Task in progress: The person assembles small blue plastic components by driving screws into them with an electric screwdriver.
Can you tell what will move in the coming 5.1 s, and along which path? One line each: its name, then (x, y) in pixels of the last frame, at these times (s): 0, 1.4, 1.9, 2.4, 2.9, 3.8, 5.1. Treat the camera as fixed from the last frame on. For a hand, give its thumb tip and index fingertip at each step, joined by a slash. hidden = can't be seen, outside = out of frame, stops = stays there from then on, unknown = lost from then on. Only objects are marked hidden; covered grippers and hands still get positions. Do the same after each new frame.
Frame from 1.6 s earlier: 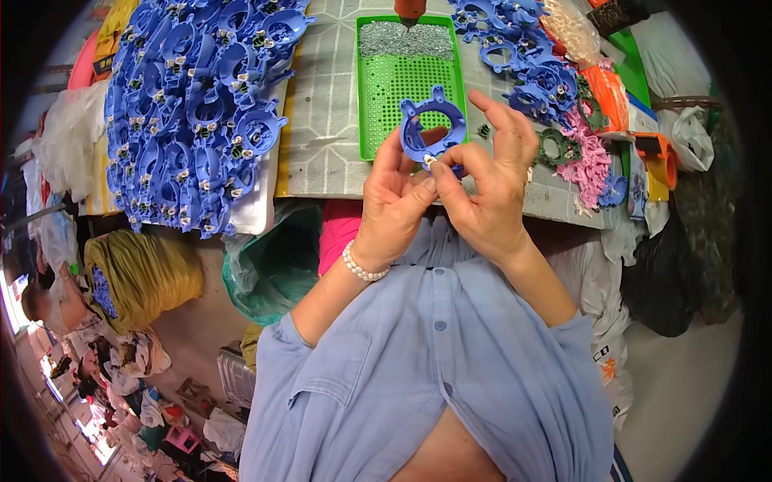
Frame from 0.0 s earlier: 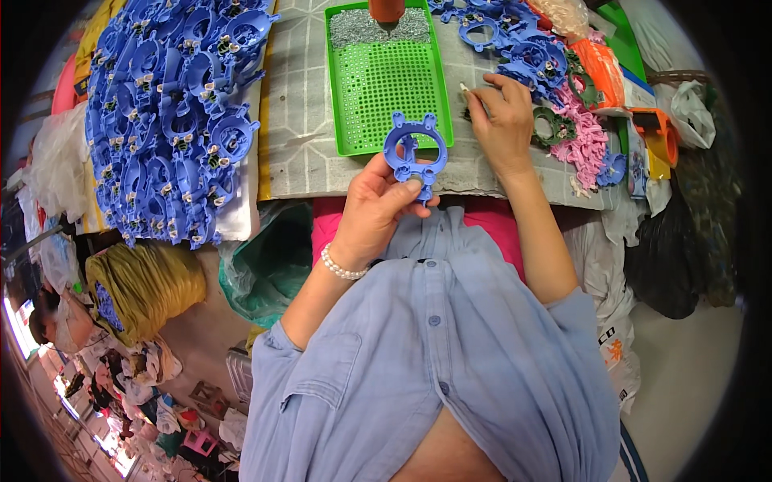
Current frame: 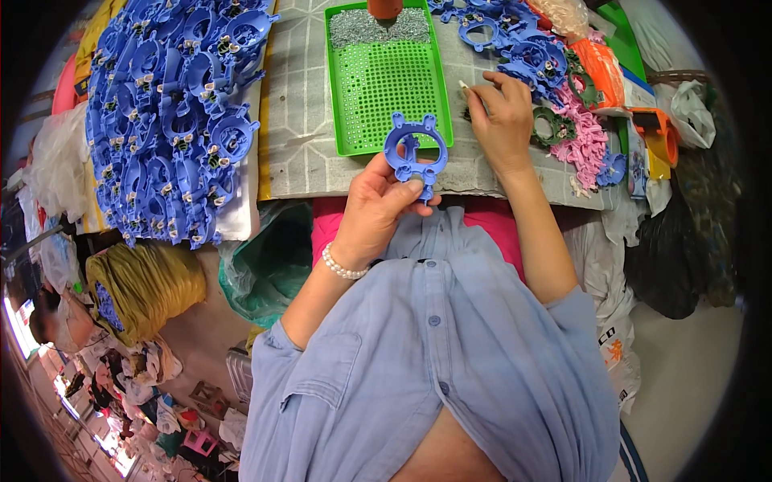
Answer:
blue ring-shaped plastic shell: (415, 151) (396, 172) (412, 171) (410, 153) (418, 139) (403, 138) (409, 151)
small white plastic lever: (463, 86) (453, 89) (453, 89) (459, 87) (427, 165) (402, 166) (413, 173)
small blue plastic limb piece: hidden (452, 169) (480, 103) (486, 100) (493, 97) stops
left hand: (418, 181)/(420, 151) (400, 174)/(429, 157) (400, 177)/(418, 162) (423, 186)/(414, 153) (432, 185)/(413, 138) (425, 182)/(404, 132) (409, 173)/(422, 147)
right hand: (471, 95)/(476, 92) (449, 187)/(447, 174) (489, 115)/(500, 97) (462, 91)/(467, 93) (446, 166)/(438, 151) (418, 171)/(421, 162) (465, 158)/(480, 137)

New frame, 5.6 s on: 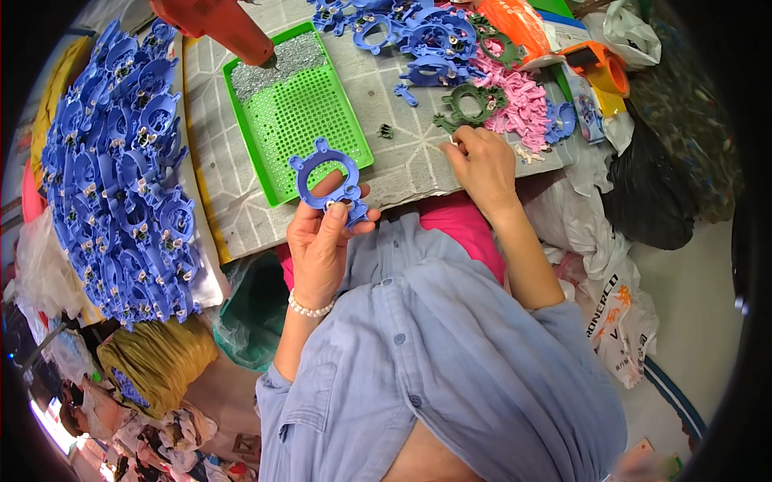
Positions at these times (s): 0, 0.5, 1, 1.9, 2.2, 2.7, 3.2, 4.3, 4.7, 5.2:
blue ring-shaped plastic shell: (329, 182) (329, 182) (306, 177) (261, 198) (259, 196) (265, 187) (259, 177) (232, 202) (284, 188) (302, 182)
small white plastic lever: (454, 141) (427, 142) hidden hidden (408, 137) stops
left hand: (340, 203)/(340, 172) (338, 202)/(338, 172) (312, 198)/(310, 169) (267, 209)/(259, 187) (264, 209)/(259, 188) (269, 200)/(264, 181) (267, 191)/(261, 173) (239, 209)/(233, 191) (290, 206)/(284, 173) (311, 199)/(306, 169)
right hand: (448, 147)/(461, 143) (432, 148)/(440, 146) (436, 137)/(446, 133) (394, 127)/(398, 126) (408, 85)/(413, 83) (266, 189)/(262, 177) (382, 214)/(390, 207) (447, 197)/(453, 190) (468, 130)/(473, 127) (451, 83)/(453, 63)

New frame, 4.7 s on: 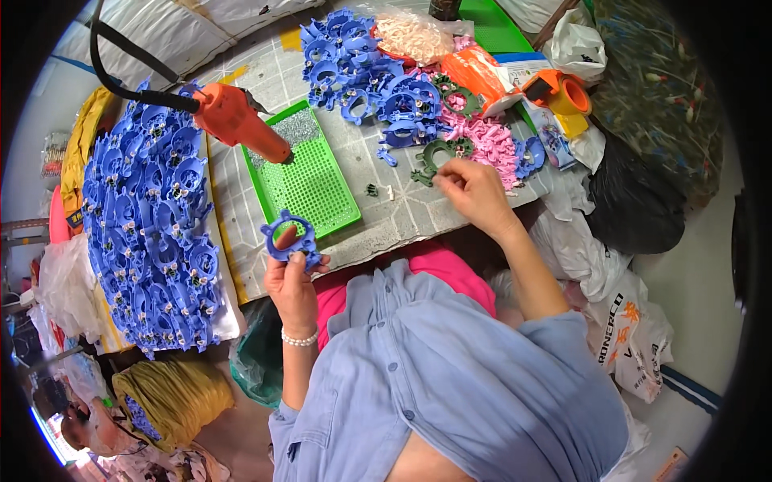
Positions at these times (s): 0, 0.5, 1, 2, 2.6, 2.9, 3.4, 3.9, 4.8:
blue ring-shaped plastic shell: (291, 239) (305, 234) (319, 231) (339, 224) (327, 217) (328, 219) (322, 225) stops
small white plastic lever: hidden hidden hidden hidden (366, 199) (343, 228) (335, 229) (344, 230) (342, 234)
blue ring-shaped plastic shell: (408, 133) (405, 133) (398, 124) (392, 142) (386, 144) stops
left hand: (295, 253)/(291, 227) (312, 247)/(308, 224) (325, 242)/(324, 221) (341, 238)/(344, 220) (336, 235)/(337, 211) (345, 242)/(330, 212) (342, 246)/(324, 215) (342, 247)/(327, 215) (335, 247)/(324, 215)
right hand: (440, 180)/(445, 177) (425, 141)/(424, 123) (417, 131)/(422, 118) (411, 140)/(414, 136) (381, 200)/(381, 193) (362, 227)/(356, 220) (351, 236)/(344, 226) (351, 235)/(348, 224) (348, 237)/(349, 220)

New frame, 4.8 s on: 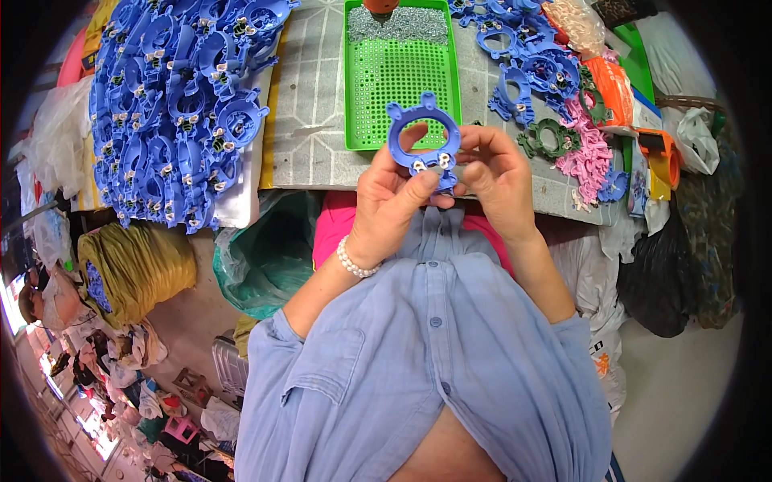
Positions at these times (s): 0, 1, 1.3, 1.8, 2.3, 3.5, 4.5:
blue ring-shaped plastic shell: (423, 142) (382, 134) (384, 141) (416, 143) (414, 139) (406, 139) (406, 141)
small white plastic lever: (419, 166) (366, 159) (370, 163) (399, 165) (403, 159) (411, 171) (411, 173)
small white plastic lever: (444, 160) (392, 159) (394, 169) (424, 170) (426, 159) stops
small dark green plastic clip: (477, 128) (477, 128) (477, 128) (480, 137) (484, 148) (428, 170) (422, 176)
left hand: (435, 172)/(427, 128) (393, 167)/(367, 114) (393, 175)/(370, 120) (411, 186)/(397, 122) (400, 161)/(398, 117) (424, 189)/(375, 118) (424, 191)/(382, 122)
right hand: (457, 168)/(457, 148) (500, 141)/(503, 132) (507, 136)/(511, 128) (479, 132)/(481, 123) (484, 157)/(491, 137) (426, 184)/(442, 178) (421, 187)/(439, 177)

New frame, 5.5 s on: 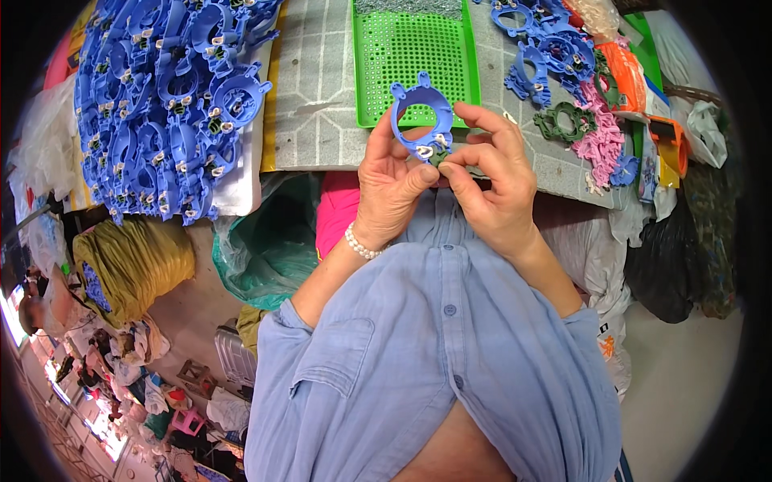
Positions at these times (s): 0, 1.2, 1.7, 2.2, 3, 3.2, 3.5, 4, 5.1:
blue ring-shaped plastic shell: (422, 120) (435, 128) (436, 125) (443, 135) (483, 181) (475, 171) (463, 155) (474, 147) hidden
small white plastic lever: (440, 141) (452, 146) (464, 147) hidden hidden hidden hidden hidden hidden
small dark green plastic clip: (439, 155) hidden hidden (523, 142) (523, 142) (523, 142) (523, 142) hidden hidden
left hand: (435, 169)/(395, 99) (447, 169)/(412, 106) (450, 172)/(413, 105) (446, 181)/(420, 117) (469, 201)/(468, 157) unknown
right hand: (449, 166)/(458, 158) (489, 152)/(496, 135) (474, 162)/(482, 151) (458, 186)/(456, 165) (480, 220)/(497, 214) (493, 199)/(497, 192) (542, 150)/(557, 138) (498, 147)/(511, 98) (606, 89)/(629, 82)

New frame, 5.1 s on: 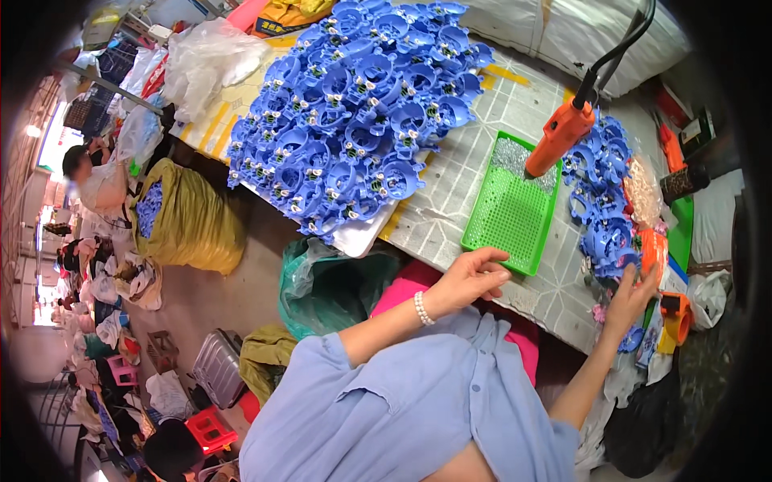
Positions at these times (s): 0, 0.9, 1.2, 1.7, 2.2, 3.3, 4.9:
blue plastic shell with white and green inserts: hidden (325, 67) (311, 67) (486, 204) (511, 239) (496, 266) (457, 243)
left hand: (505, 275)/(508, 259) (341, 67)/(327, 57) (330, 63)/(312, 51) (475, 233)/(458, 206) (498, 278)/(482, 239) (498, 283)/(498, 260) (464, 260)/(465, 243)
right hand: (630, 267)/(651, 262) (538, 272)/(545, 261) (537, 273)/(542, 262) (539, 231)/(539, 216) (539, 229)/(529, 229) (517, 252)/(517, 237) (565, 174)/(602, 157)

